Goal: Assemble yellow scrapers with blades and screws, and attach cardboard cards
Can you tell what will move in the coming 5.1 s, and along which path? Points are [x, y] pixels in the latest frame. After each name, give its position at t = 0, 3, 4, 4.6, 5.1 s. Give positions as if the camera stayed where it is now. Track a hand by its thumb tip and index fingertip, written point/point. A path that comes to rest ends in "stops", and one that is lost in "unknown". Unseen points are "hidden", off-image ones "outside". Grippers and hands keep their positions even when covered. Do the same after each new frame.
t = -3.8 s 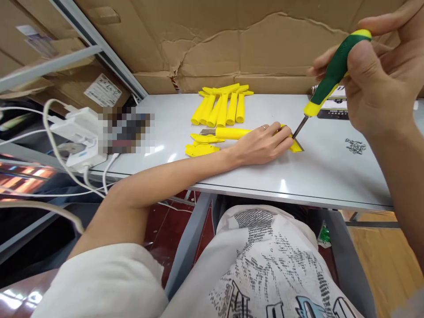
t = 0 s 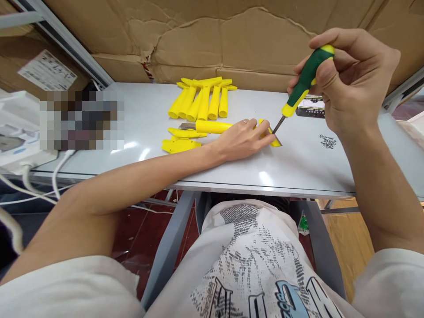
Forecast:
green and yellow screwdriver: [301, 88] [288, 134] stops
assembled yellow scraper: [222, 127] [226, 82] [247, 71] [257, 69] [256, 65]
folded printed cardboard card: hidden [312, 95] [311, 87] [298, 87] [290, 87]
left hand: [260, 134]/[265, 136] [227, 44]/[231, 64] [226, 36]/[225, 56] [237, 48]/[228, 62] [230, 41]/[223, 57]
right hand: [318, 66]/[312, 46] [309, 98]/[311, 80] [295, 109]/[313, 66] [291, 106]/[315, 53] [302, 98]/[292, 79]

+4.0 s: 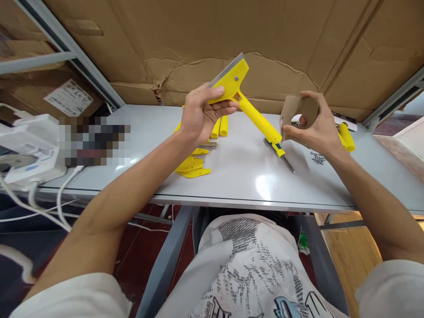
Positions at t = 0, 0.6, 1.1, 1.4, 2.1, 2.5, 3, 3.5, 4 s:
assembled yellow scraper: [244, 103] [252, 102] [251, 100] [250, 92] [260, 106] [268, 116] [268, 123] [287, 136] [296, 147]
folded printed cardboard card: [298, 113] [287, 114] [280, 115] [287, 106] [303, 108] [297, 118] [290, 127] [282, 131] [277, 138]
left hand: [227, 80]/[226, 92] [236, 88]/[229, 96] [231, 84]/[224, 93] [230, 80]/[219, 93] [247, 106]/[234, 100] [247, 117]/[242, 112] [254, 125]/[243, 123] [264, 138]/[252, 136] [262, 137]/[265, 142]
right hand: [286, 130]/[298, 97] [282, 129]/[298, 89] [290, 124]/[281, 108] [301, 129]/[290, 109] [309, 109]/[297, 110] [298, 122]/[296, 113] [284, 136]/[292, 110] [278, 142]/[285, 115] [271, 144]/[281, 115]

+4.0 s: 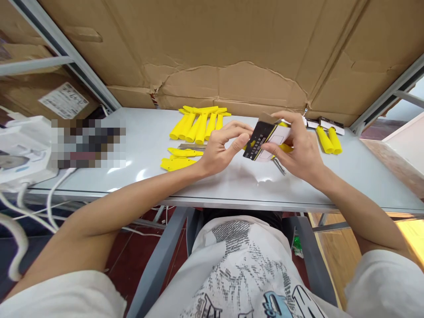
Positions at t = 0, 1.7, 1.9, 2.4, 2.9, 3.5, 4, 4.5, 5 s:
assembled yellow scraper: [284, 148] [353, 146] [352, 144] [351, 143] [348, 144] [344, 145] [347, 147] [347, 145] [345, 141]
folded printed cardboard card: [266, 140] [342, 127] [339, 127] [337, 127] [335, 125] stops
left hand: [252, 139]/[255, 144] [239, 124]/[241, 129] [239, 125]/[242, 130] [240, 126]/[242, 131] [240, 126]/[242, 131] [239, 126]/[242, 132] [239, 127]/[241, 133] [221, 120]/[220, 123] [195, 116]/[186, 114]
right hand: [260, 145]/[270, 119] [344, 128]/[346, 125] [341, 132]/[344, 127] [336, 126]/[340, 131] unknown

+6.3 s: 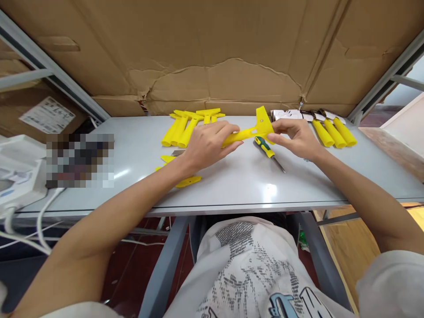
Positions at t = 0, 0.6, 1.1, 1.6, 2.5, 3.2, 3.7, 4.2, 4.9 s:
green and yellow screwdriver: [269, 153] [267, 144] [277, 142] [277, 145] [280, 158] stops
yellow T-shaped scraper handle: [244, 134] [249, 153] [247, 165] [243, 164] [243, 164] [243, 164] [243, 164] [243, 164] [249, 163]
metal scraper blade: hidden hidden hidden [194, 152] [218, 117] [246, 134] [248, 139] [249, 143] [278, 123]
left hand: [242, 142]/[237, 136] [242, 156]/[252, 149] [246, 164]/[250, 156] [197, 154]/[198, 150] [212, 116]/[206, 111] [238, 136]/[240, 135] [237, 138]/[239, 138] [246, 147]/[244, 141] [248, 165]/[249, 161]
right hand: [268, 134]/[264, 136] [267, 151]/[261, 137] [272, 143]/[266, 137] [267, 141]/[264, 140] [263, 138]/[259, 143] [269, 137]/[266, 141] [267, 139]/[270, 134] [264, 143]/[260, 133] [273, 135]/[280, 129]

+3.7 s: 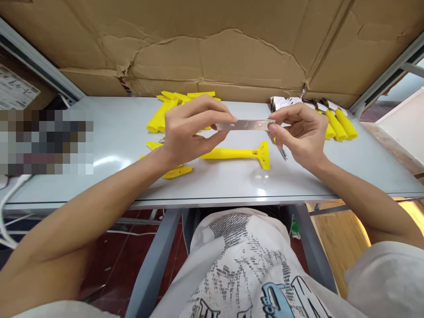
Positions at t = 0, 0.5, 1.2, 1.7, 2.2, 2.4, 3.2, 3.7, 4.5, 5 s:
yellow T-shaped scraper handle: [238, 154] [238, 154] [245, 153] [237, 125] [238, 126] [238, 125] [240, 133] [236, 167] [236, 172] [232, 172]
metal scraper blade: [245, 125] [246, 131] [279, 110] [268, 119] [268, 120] [270, 117] [268, 126] [257, 139] [256, 147] [253, 145]
left hand: [233, 124]/[234, 124] [242, 135]/[240, 128] [244, 156]/[244, 151] [233, 129]/[234, 122] [234, 130]/[236, 124] [233, 129]/[235, 121] [236, 137]/[238, 132] [242, 147]/[244, 144] [248, 175]/[253, 170] [245, 169]/[250, 168]
right hand: [267, 127]/[270, 120] [263, 131]/[259, 120] [274, 122]/[281, 116] [265, 127]/[262, 125] [265, 117]/[267, 131] [269, 115]/[267, 128] [262, 123]/[264, 116] [256, 145]/[251, 139] [253, 145]/[251, 146] [250, 145]/[250, 148]

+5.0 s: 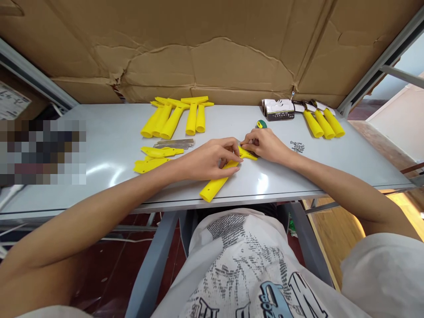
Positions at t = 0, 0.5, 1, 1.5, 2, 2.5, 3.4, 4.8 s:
yellow T-shaped scraper handle: [225, 173] [225, 171] [225, 172] [225, 172] [225, 172] [223, 175] [220, 172] [223, 145]
metal scraper blade: [246, 147] [243, 146] [245, 146] [245, 147] [245, 147] hidden hidden [246, 129]
yellow plastic clamp plate: [162, 152] [162, 152] [159, 153] hidden [257, 133] [242, 143] [240, 151] [235, 133]
left hand: [238, 169]/[243, 169] [183, 147]/[174, 138] [168, 156]/[164, 150] [210, 137]/[206, 134] [237, 148]/[235, 143] [239, 165]/[236, 153] [235, 164]/[237, 158] [244, 140]/[241, 138]
right hand: [244, 147]/[243, 150] [246, 145]/[241, 147] [249, 136]/[245, 138] [246, 129]/[237, 128] [250, 133]/[248, 124] [242, 143]/[241, 139] [246, 149]/[243, 146] [242, 152]/[239, 130]

